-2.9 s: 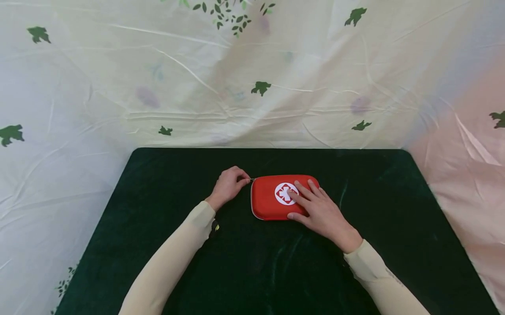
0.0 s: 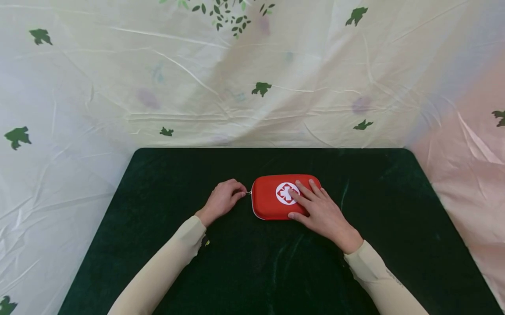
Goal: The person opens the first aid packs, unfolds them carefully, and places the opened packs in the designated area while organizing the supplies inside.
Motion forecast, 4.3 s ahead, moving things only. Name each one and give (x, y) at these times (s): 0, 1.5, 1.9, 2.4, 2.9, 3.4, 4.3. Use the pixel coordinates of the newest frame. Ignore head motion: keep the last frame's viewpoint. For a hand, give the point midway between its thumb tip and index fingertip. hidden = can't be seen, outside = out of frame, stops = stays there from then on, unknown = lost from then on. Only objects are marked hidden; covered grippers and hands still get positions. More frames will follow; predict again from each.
left hand: (246, 194) (247, 201) (247, 203) (248, 208) (249, 213) (250, 216) (255, 224)

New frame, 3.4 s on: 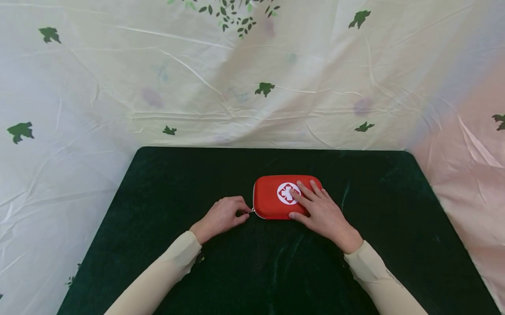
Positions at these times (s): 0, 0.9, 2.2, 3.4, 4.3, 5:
red zippered first aid case: (286, 197) (287, 197) (286, 197) (288, 197) (275, 198) (265, 200)
left hand: (251, 215) (256, 224) (261, 225) (270, 185) (251, 196) (243, 207)

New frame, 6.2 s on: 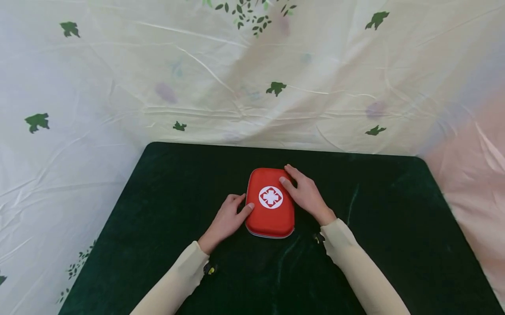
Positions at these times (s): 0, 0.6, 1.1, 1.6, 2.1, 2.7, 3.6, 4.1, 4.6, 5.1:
red zippered first aid case: (270, 202) (271, 201) (274, 200) (279, 199) (285, 201) (291, 203) (296, 203) stops
left hand: (251, 200) (253, 193) (259, 186) (268, 180) (281, 177) (275, 183) (269, 199) unknown
right hand: (284, 173) (292, 184) (288, 197) (285, 203) (289, 203) (313, 202) (339, 203) (339, 205) (339, 203) (307, 192)

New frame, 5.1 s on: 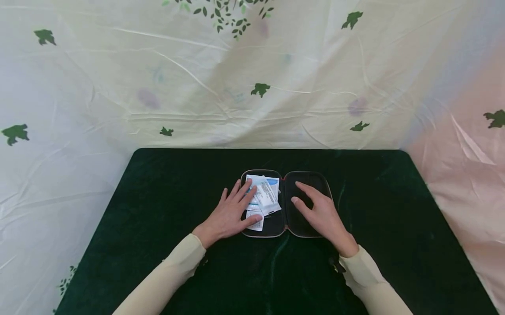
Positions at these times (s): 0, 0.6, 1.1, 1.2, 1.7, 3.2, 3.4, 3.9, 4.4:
white and clear sachet: (267, 196) (264, 196) (263, 196) (263, 196) (265, 196) (315, 192) (321, 191) (324, 192) (320, 191)
right hand: (296, 190) (273, 189) (268, 190) (267, 190) (272, 189) (324, 186) (330, 185) (332, 186) (326, 186)

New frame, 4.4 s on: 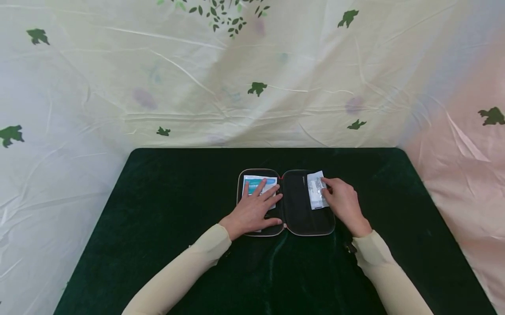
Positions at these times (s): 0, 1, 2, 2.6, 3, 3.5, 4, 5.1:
white and clear sachet: (317, 190) (308, 189) (299, 187) (295, 188) (291, 188) stops
right hand: (323, 184) (314, 188) (311, 185) (309, 184) (310, 184) (297, 183) (275, 186) (265, 185)

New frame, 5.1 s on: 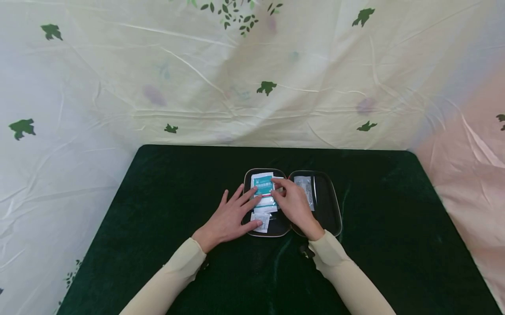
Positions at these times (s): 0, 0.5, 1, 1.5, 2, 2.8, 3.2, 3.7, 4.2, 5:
teal and white sachet: (264, 192) (274, 188) (295, 188) (312, 191) (327, 192) stops
left hand: (263, 207) (265, 200) (277, 202) (286, 210) unknown
right hand: (272, 185) (283, 181) (304, 180) (323, 182) (337, 182) stops

